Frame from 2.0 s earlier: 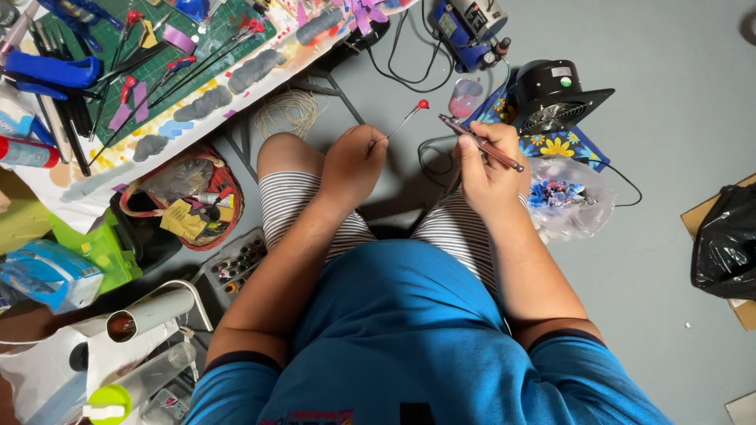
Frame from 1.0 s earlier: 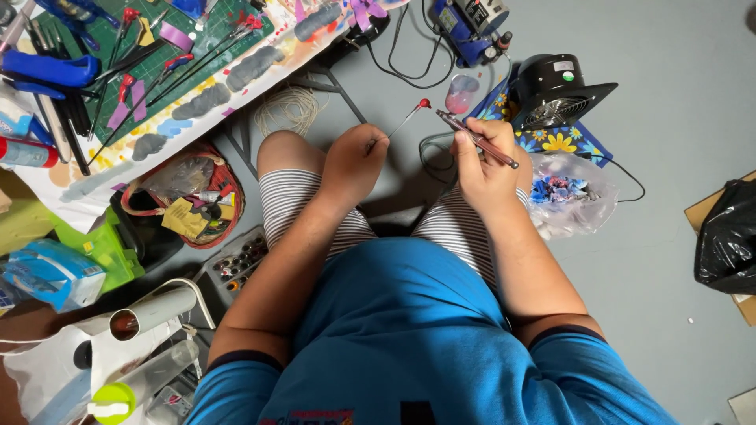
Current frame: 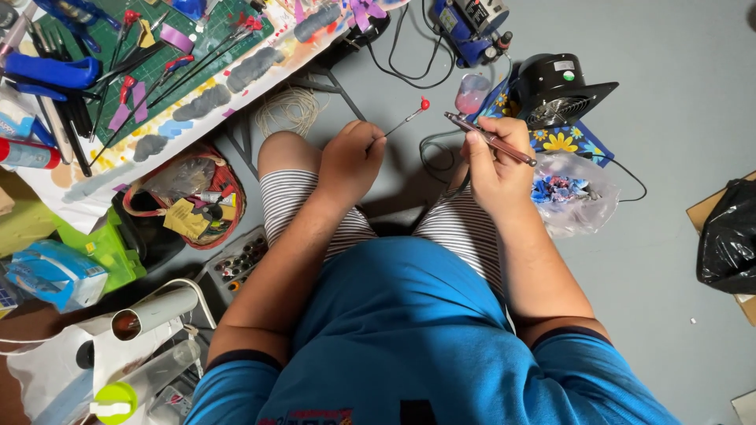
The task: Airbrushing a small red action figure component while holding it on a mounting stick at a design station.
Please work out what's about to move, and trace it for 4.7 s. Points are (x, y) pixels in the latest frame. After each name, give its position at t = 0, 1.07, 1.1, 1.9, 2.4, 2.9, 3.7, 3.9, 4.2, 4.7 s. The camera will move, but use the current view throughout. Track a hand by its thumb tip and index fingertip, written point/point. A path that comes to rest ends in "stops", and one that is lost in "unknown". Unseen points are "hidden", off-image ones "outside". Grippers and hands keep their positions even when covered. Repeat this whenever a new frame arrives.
airbrush with clear paint cup: (489, 138) (487, 141) (486, 142) (480, 140) (492, 137) (485, 145) (495, 141) (487, 144) (471, 145) (448, 164)
mounting stick with tiny red part: (398, 125) (398, 125) (398, 125) (399, 129) (392, 130) (389, 129) (243, 81) (188, 63) (198, 45) (195, 36)
left hand: (379, 137)/(379, 141) (379, 137)/(380, 143) (380, 138)/(381, 143) (382, 145)/(386, 147) (377, 139)/(383, 136) (377, 132)/(382, 132) (272, 113)/(279, 112) (165, 88)/(176, 86) (170, 63)/(177, 67) (160, 43)/(167, 46)
right hand: (473, 132)/(481, 123) (473, 134)/(481, 127) (473, 134)/(481, 127) (463, 134)/(473, 126) (477, 132)/(484, 113) (468, 139)/(475, 127) (485, 137)/(496, 119) (477, 141)/(486, 124) (463, 144)/(470, 125) (434, 162)/(422, 157)

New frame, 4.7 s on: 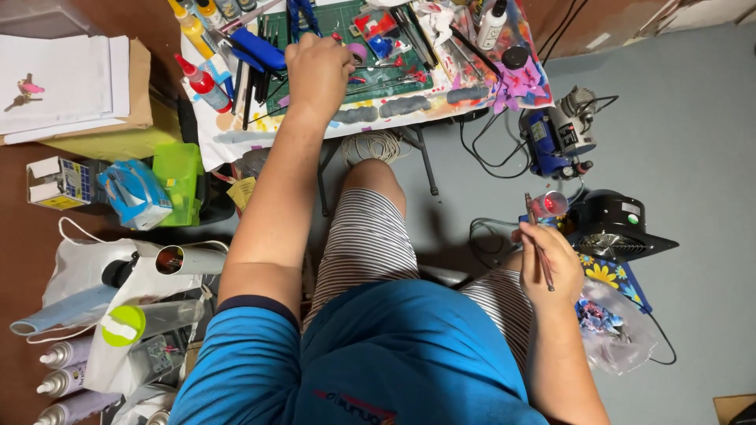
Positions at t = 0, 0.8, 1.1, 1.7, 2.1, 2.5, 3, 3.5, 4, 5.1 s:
airbrush with clear paint cup: (540, 242) (491, 227) (488, 219) (492, 227) (493, 224) (526, 212) (639, 257) (623, 248) (621, 246) (618, 245)
mounting stick with rounded red-pink part: hidden hidden hidden hidden hidden (314, 244) (513, 188) (519, 195) stops
left hand: (348, 62)/(350, 66) (299, 258)/(305, 248) (258, 332)/(255, 333) (214, 367)/(215, 369) (195, 372)/(200, 373) (302, 264)/(308, 252) (483, 195)/(483, 195) (493, 199)/(493, 201) stops
right hand: (527, 235)/(519, 227) (483, 212)/(479, 208) (480, 214)/(479, 208) (484, 218)/(483, 213) (482, 214)/(481, 213) (519, 205)/(519, 196) (626, 243)/(645, 231) (612, 236)/(626, 224) (608, 233)/(621, 225) (604, 232)/(618, 226)

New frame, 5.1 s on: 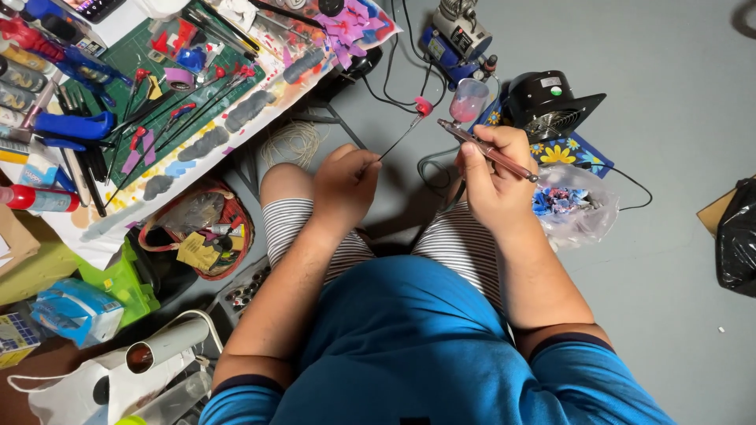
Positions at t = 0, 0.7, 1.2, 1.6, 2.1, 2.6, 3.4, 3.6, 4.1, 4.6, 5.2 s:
airbrush with clear paint cup: (487, 150) (496, 156) (487, 157) (486, 153) (484, 152) (482, 150) (482, 154) (480, 154) (485, 163) (465, 167) (455, 163)
mounting stick with rounded red-pink part: (396, 142) (388, 139) (390, 140) (391, 138) (392, 138) (391, 141) (392, 143) (390, 142) (321, 93) (260, 48) hidden
left hand: (374, 163)/(376, 161) (366, 162)/(366, 161) (368, 163)/(369, 162) (369, 162)/(370, 162) (369, 164)/(370, 163) (370, 165)/(371, 165) (373, 168)/(375, 166) (372, 167)/(374, 165) (296, 134)/(297, 135) (230, 62)/(242, 63) (259, 159)/(259, 146)
right hand: (469, 143)/(478, 131) (482, 148)/(488, 131) (470, 149)/(478, 136) (470, 145)/(479, 135) (470, 145)/(479, 134) (468, 142)/(476, 132) (464, 148)/(473, 138) (463, 148)/(472, 137) (470, 158)/(481, 138) (453, 165)/(461, 149) (443, 161)/(449, 145)

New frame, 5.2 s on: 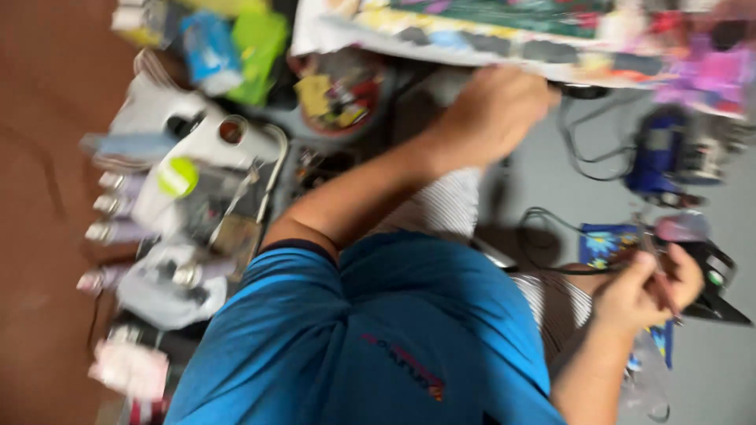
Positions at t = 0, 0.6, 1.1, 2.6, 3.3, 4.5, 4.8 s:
airbrush with clear paint cup: (657, 269) (596, 238) (602, 250) (705, 315) stops
left hand: (536, 104)/(548, 93) (245, 229)/(231, 229) (220, 222)/(225, 222) (578, 204)/(580, 206) stops
right hand: (647, 257)/(673, 252) (591, 229)/(607, 224) (592, 234)/(614, 229) (695, 295)/(719, 292) stops

